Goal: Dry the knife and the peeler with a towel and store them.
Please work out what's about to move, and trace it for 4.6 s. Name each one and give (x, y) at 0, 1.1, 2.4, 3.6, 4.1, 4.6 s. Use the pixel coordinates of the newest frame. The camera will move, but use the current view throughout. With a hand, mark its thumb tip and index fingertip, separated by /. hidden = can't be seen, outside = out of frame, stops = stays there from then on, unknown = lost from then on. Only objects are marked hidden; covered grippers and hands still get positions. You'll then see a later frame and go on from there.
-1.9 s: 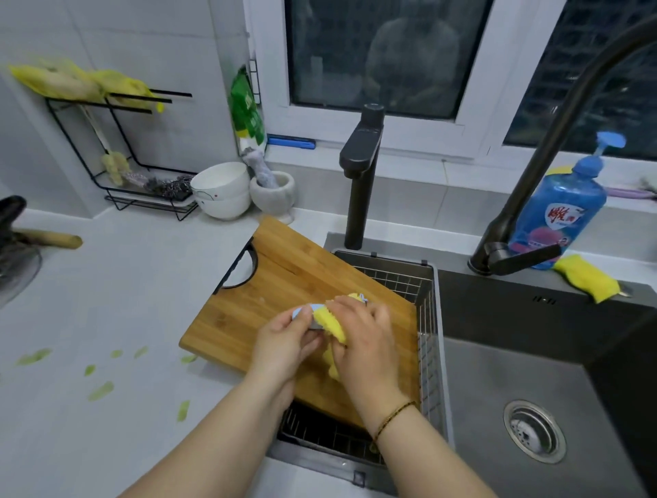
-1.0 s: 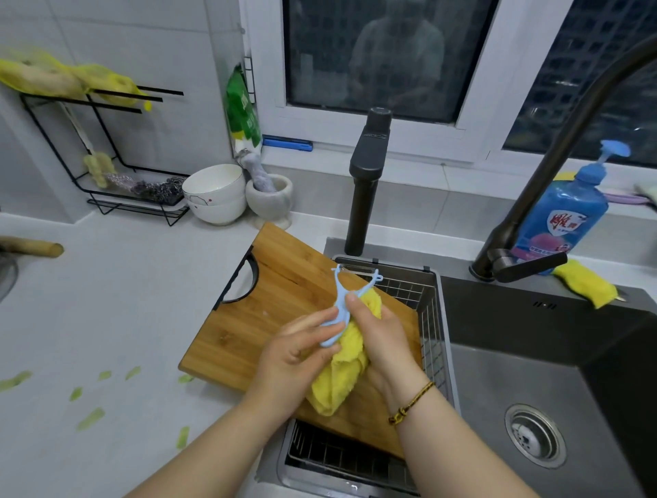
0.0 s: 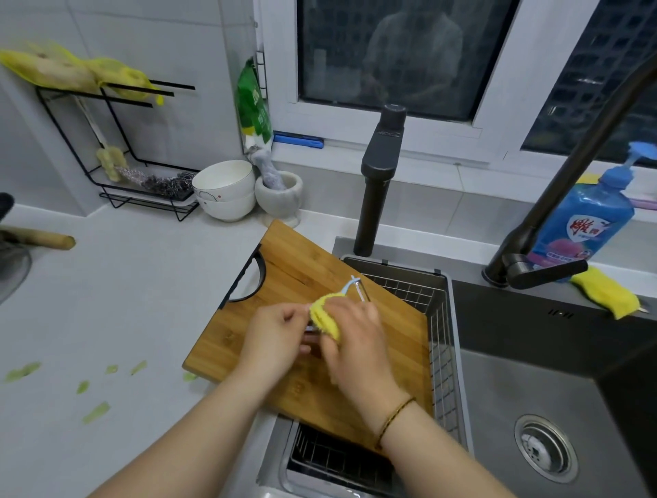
light blue peeler: (344, 292) (225, 284) (162, 139) (122, 129) stops
yellow towel: (325, 316) (267, 309) (225, 225) (245, 197) (356, 330) (440, 370)
bamboo cutting board: (313, 334) (313, 334) (313, 334) (313, 334) (343, 345) (305, 332)
left hand: (307, 302)/(322, 308) (208, 257)/(216, 272) (161, 121)/(169, 124) (160, 199)/(168, 202) (248, 313)/(257, 312) (214, 300)/(221, 317)
right hand: (323, 329)/(317, 309) (235, 293)/(229, 250) (209, 198)/(210, 193) (239, 165)/(241, 168) (341, 287)/(344, 287) (432, 315)/(435, 330)

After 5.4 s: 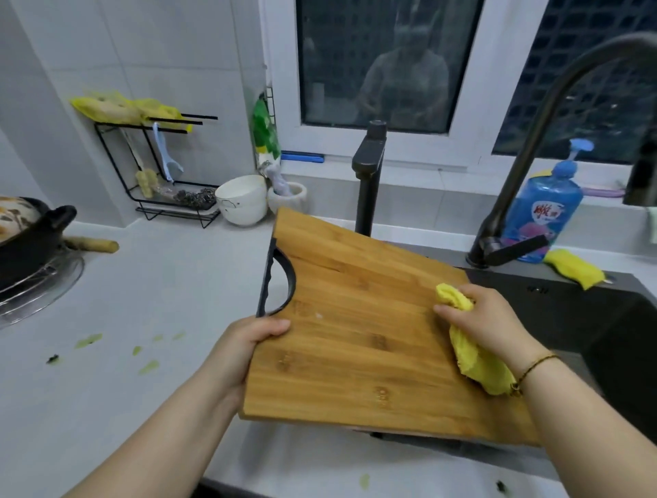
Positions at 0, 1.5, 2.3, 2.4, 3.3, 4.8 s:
yellow towel: (470, 349) (387, 330) (293, 276) (302, 273) (452, 330) (362, 379)
bamboo cutting board: (380, 334) (388, 348) (391, 346) (392, 346) (383, 352) (393, 349)
left hand: (296, 339)/(316, 328) (292, 316)/(302, 321) (296, 322)/(300, 314) (295, 321)/(298, 314) (298, 318)/(305, 316) (295, 317)/(306, 317)
right hand: (430, 303)/(438, 291) (392, 344)/(381, 317) (297, 275)/(292, 262) (311, 275)/(305, 261) (457, 331)/(453, 319) (375, 409)/(357, 380)

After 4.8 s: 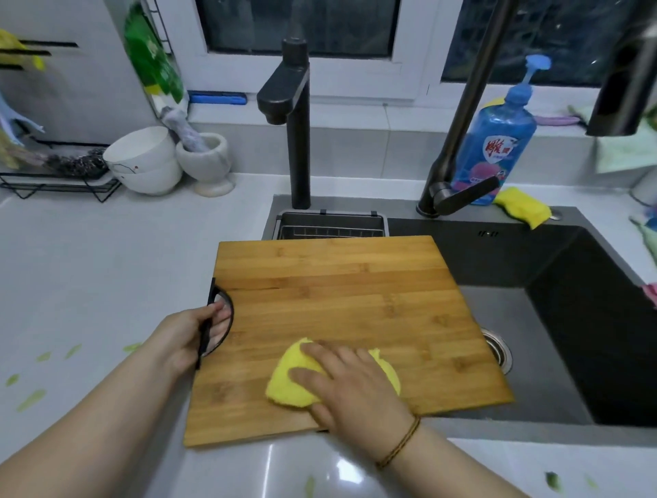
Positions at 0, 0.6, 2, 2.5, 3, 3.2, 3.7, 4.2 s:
yellow towel: (298, 375) (371, 332) (487, 310) (476, 297) (468, 286) (463, 287) (456, 289) (261, 284)
bamboo cutting board: (339, 323) (341, 325) (307, 253) (318, 305) (327, 345) (325, 339) (327, 332) (327, 339)
left hand: (220, 305)/(231, 304) (217, 293)/(228, 298) (90, 259)/(83, 266) unknown
right hand: (313, 409)/(293, 376) (375, 348)/(362, 328) (496, 222)/(463, 241) unknown

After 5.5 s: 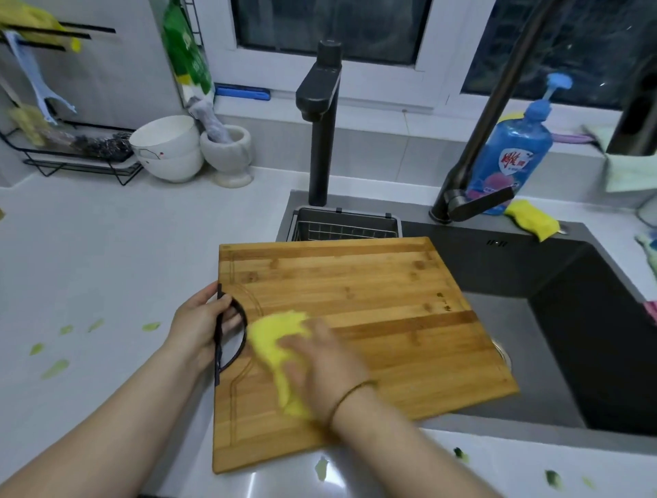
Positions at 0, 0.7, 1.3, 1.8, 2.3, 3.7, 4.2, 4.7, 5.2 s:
yellow towel: (277, 347) (346, 344) (434, 257) (473, 305) (454, 318) (334, 99) (322, 74) (321, 80) (321, 80)
bamboo cutting board: (349, 334) (350, 341) (350, 339) (344, 321) (327, 311) stops
left hand: (231, 296)/(235, 277) (233, 307)/(240, 289) (238, 302)/(237, 288) (231, 278)/(223, 267) (229, 252)/(227, 257) (287, 77)/(294, 66) (290, 91)/(297, 83) (219, 226)/(218, 228) (214, 276)/(210, 278)
right hand: (286, 347)/(274, 321) (355, 344)/(337, 327) (431, 236)/(436, 228) (455, 277)/(459, 281) (442, 293)/(450, 290) (355, 109)/(346, 108) (340, 73)/(340, 91) (410, 190)/(401, 194) (431, 286)/(434, 295)

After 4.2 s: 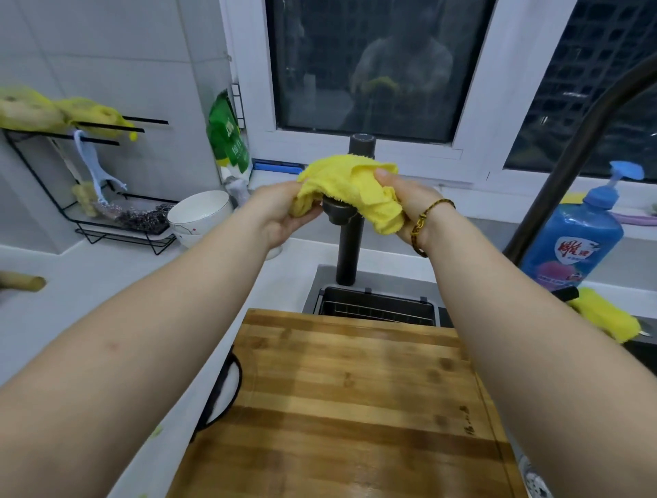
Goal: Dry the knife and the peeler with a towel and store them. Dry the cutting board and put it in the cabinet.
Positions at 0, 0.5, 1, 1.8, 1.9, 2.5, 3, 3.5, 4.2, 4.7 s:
bamboo cutting board: (349, 411) (349, 411) (347, 416) (227, 446) (173, 485) hidden hidden hidden hidden hidden
left hand: (317, 187)/(325, 181) (235, 319)/(235, 317) (225, 373)/(221, 372) outside outside unknown
right hand: (370, 172)/(370, 183) (448, 291)/(438, 292) (477, 411)/(481, 417) (358, 370)/(361, 359) (310, 376)/(318, 356) outside outside outside outside unknown

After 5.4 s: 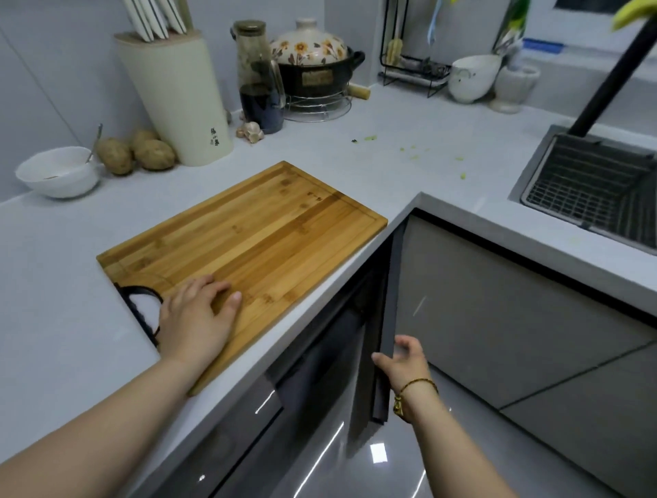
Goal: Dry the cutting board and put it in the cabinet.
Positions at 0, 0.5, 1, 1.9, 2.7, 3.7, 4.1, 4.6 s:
bamboo cutting board: (246, 257) (246, 257) (246, 257) (259, 260) (289, 284) (506, 399) (419, 405) (376, 371)
gray cabinet door: (388, 323) (453, 338) (489, 327) stops
left hand: (236, 286)/(229, 279) (242, 292)/(228, 286) (251, 289)/(236, 282) (181, 235)/(151, 221) (206, 280)/(173, 258) (385, 386)/(394, 386) (338, 422)/(350, 423) (318, 397)/(326, 393)
right hand: (372, 353)/(386, 336) (531, 348)/(527, 310) (579, 342)/(578, 295) (314, 277)/(354, 276) (347, 280)/(352, 268) (645, 410)/(623, 371) (487, 374)/(479, 357) (404, 336)/(401, 320)

